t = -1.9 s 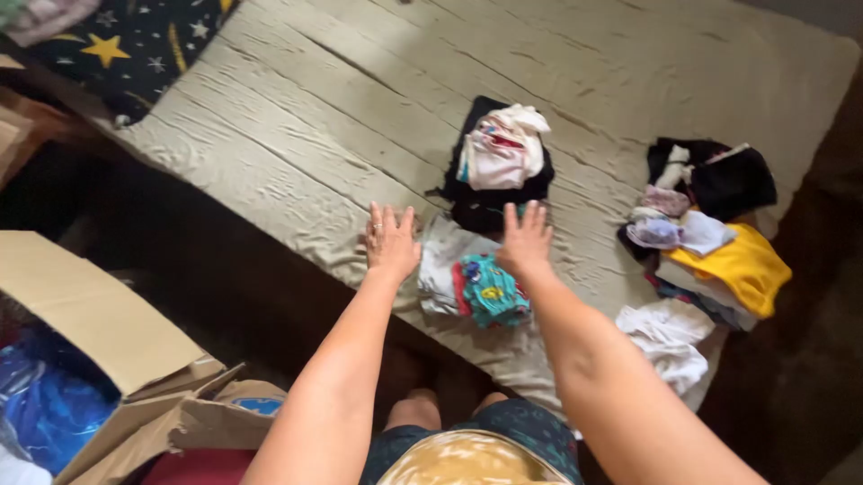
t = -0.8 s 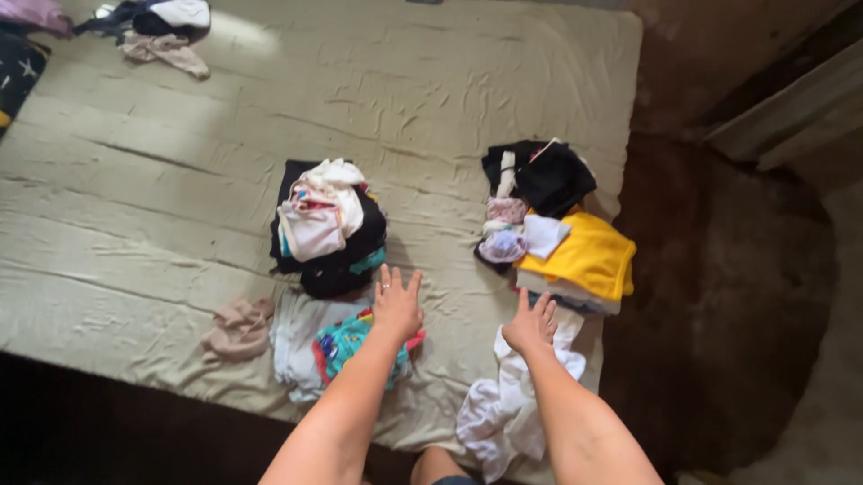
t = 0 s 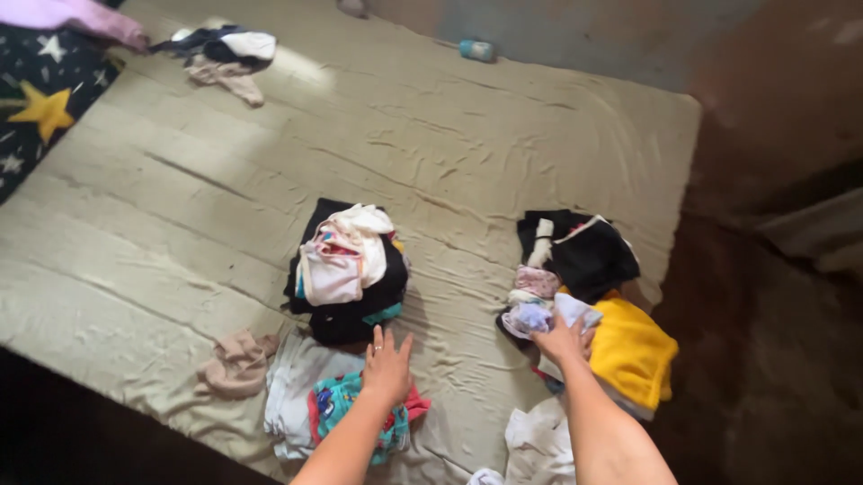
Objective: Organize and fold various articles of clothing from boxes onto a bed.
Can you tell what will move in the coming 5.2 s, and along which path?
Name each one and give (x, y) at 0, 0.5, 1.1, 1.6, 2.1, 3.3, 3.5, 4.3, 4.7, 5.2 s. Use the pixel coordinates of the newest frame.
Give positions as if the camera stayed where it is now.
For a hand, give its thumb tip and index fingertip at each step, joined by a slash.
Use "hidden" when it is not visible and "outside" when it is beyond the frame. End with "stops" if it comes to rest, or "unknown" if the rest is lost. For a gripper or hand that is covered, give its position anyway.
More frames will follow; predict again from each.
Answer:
small lavender garments: (550, 317) (493, 328) (485, 334) stops
white and pink underwear bundle with striped trim: (345, 253) (345, 253) (345, 253) (327, 242) (339, 232) (294, 206) (280, 215) (333, 272) (408, 332) (323, 265)
stack of folded black clothes: (351, 296) (351, 296) (351, 296) (351, 296) (351, 296) (351, 296) (351, 296) (351, 296) (351, 296) (339, 324)
left hand: (406, 371)/(408, 331) (377, 367)/(376, 326) (295, 356)/(286, 317) (297, 275)/(286, 251) (324, 263)/(311, 255) (313, 218)/(322, 222) (304, 235)/(314, 246) (365, 309)/(349, 276) (326, 333)/(333, 316) (273, 261)/(271, 263)
right hand: (532, 335)/(556, 308) (485, 337)/(502, 339) (351, 291)/(357, 290) (340, 275)/(365, 270) (351, 267)/(362, 268) (293, 246)/(298, 233) (295, 246)/(294, 236) (337, 277)/(342, 271) (403, 325)/(409, 321) (339, 270)/(342, 262)

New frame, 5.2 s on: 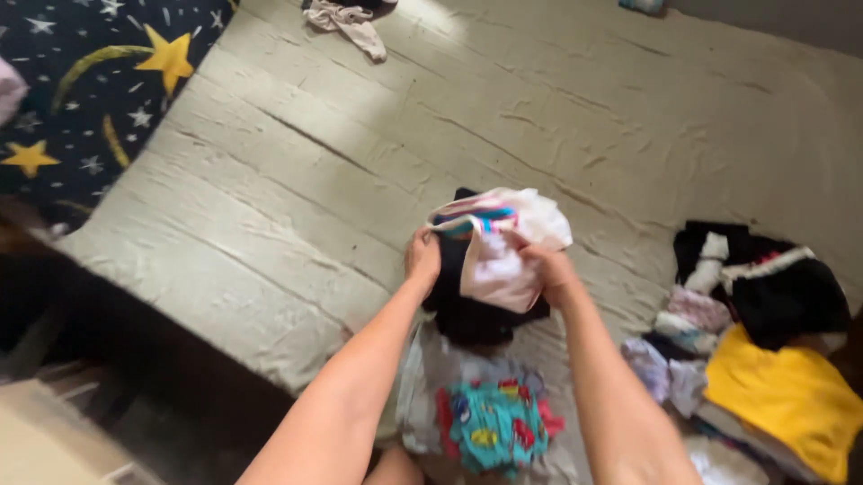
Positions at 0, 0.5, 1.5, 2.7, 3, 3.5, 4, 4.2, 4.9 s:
white and pink underwear bundle with striped trim: (507, 247) (532, 246) (595, 228) (546, 235) (546, 229) (546, 247) (710, 244) (656, 218) (648, 218)
stack of folded black clothes: (479, 294) (478, 232) (513, 230) (492, 225) (492, 247) (495, 256) (619, 224) (599, 230) (600, 247)
left hand: (436, 231)/(427, 229) (494, 242)/(470, 211) (561, 273)/(571, 241) (488, 225)/(471, 210) (444, 211)/(441, 226) (474, 244)/(475, 241) (587, 195)/(584, 197) (584, 204)/(580, 225) (515, 230)/(507, 225)
right hand: (522, 254)/(517, 241) (534, 256)/(537, 238) (575, 250)/(558, 250) (552, 239)/(547, 232) (549, 232)/(544, 232) (544, 252)/(536, 251) (614, 227)/(610, 233) (635, 221)/(635, 230) (659, 240)/(722, 243)

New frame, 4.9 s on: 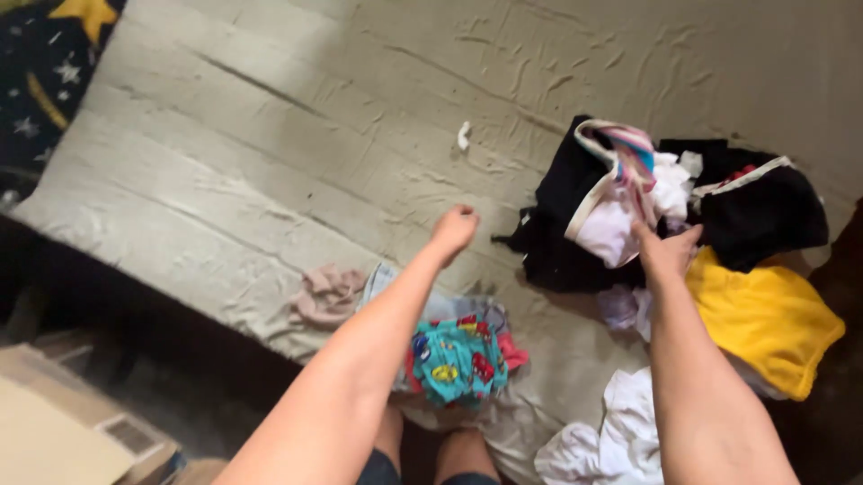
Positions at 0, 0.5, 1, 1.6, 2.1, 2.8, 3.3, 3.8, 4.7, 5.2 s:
folded teal car-print clothes: (460, 356) (460, 356) (417, 410) (380, 417) outside outside outside outside outside outside
left hand: (476, 215)/(470, 209) (397, 311)/(402, 309) (417, 387)/(395, 365) (374, 362)/(361, 331) (183, 468)/(254, 427) outside outside outside outside outside
right hand: (635, 222)/(706, 222) (507, 327)/(519, 313) (448, 386)/(442, 361) (401, 406)/(393, 384) (237, 450)/(232, 424) outside outside outside outside outside

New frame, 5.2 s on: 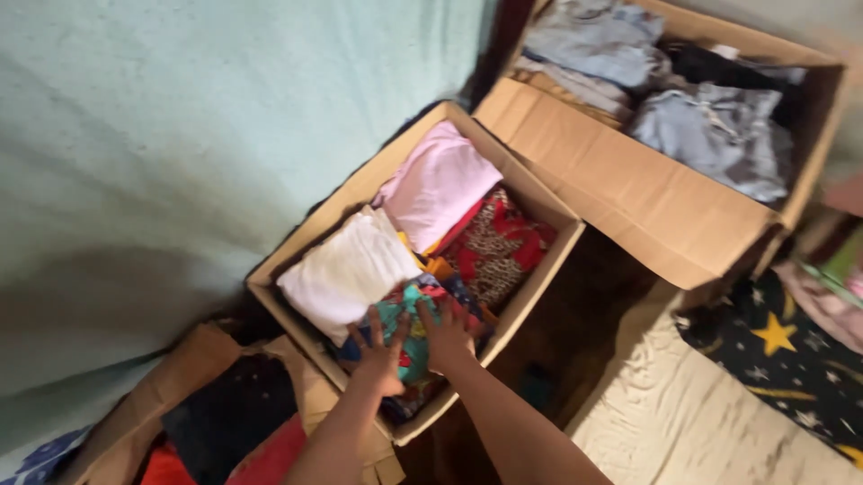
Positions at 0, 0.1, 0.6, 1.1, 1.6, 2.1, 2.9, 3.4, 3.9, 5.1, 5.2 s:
folded teal car-print clothes: (411, 330) (417, 329) (447, 342) stops
left hand: (403, 393)/(408, 314) (403, 389)/(406, 313) (422, 345)/(397, 297) (383, 350)/(348, 306) (380, 392)/(366, 359) (433, 350)/(422, 323) outside outside outside outside outside
right hand: (438, 368)/(424, 302) (440, 363)/(425, 301) (434, 365)/(432, 310) (421, 375)/(416, 319) (381, 382)/(383, 343) (475, 349)/(501, 296) outside outside outside outside outside

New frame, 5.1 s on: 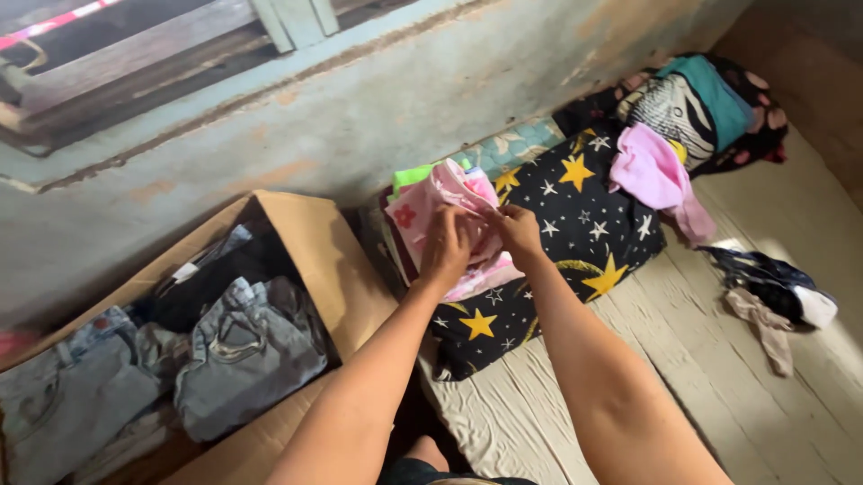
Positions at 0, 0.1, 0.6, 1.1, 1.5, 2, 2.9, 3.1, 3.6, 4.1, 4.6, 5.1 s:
pink floral cloth: (450, 220) (448, 218) (458, 229) (474, 225) (486, 219) (473, 232) (433, 309) (408, 410) outside outside outside outside
left hand: (468, 229)/(462, 211) (464, 224)/(449, 196) (441, 243)/(428, 221) (457, 202)/(443, 198) (415, 226)/(406, 221) (445, 241)/(446, 234) (386, 296)/(414, 288) (336, 393)/(372, 375) outside outside outside outside
right hand: (489, 211)/(488, 212) (489, 214)/(493, 219) (471, 237)/(475, 218) (441, 252)/(468, 202) (502, 208)/(501, 220) (449, 228)/(481, 209) (468, 282)/(467, 285) (436, 379)/(428, 367) outside outside outside outside

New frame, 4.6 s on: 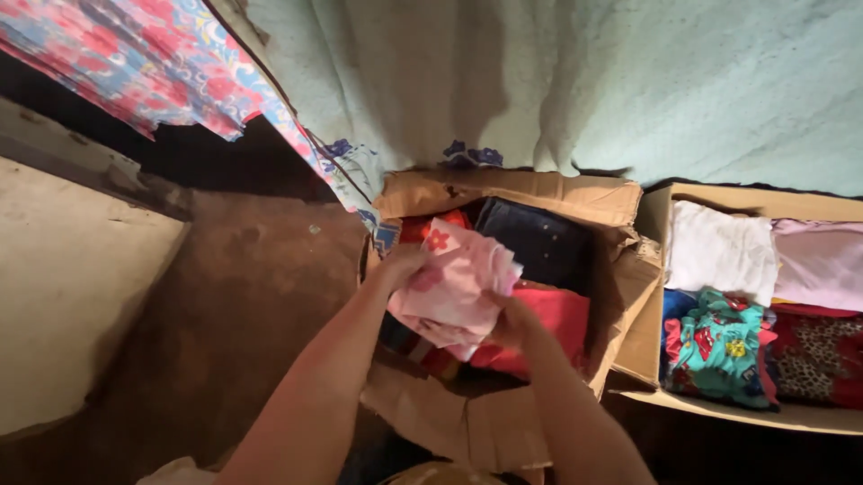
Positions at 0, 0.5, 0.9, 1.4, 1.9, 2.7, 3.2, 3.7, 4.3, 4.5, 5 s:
pink floral cloth: (456, 287) (443, 229) (447, 212) (438, 199) (464, 209) hidden hidden hidden hidden hidden hidden
left hand: (437, 259)/(434, 263) (441, 195)/(438, 191) (432, 193)/(434, 182) (444, 207)/(433, 171) (477, 235)/(459, 197) outside outside outside outside outside outside
right hand: (483, 296)/(474, 293) (434, 255)/(432, 244) (424, 238)/(415, 239) (428, 217)/(434, 195) (473, 226)/(467, 205) outside outside outside outside outside outside

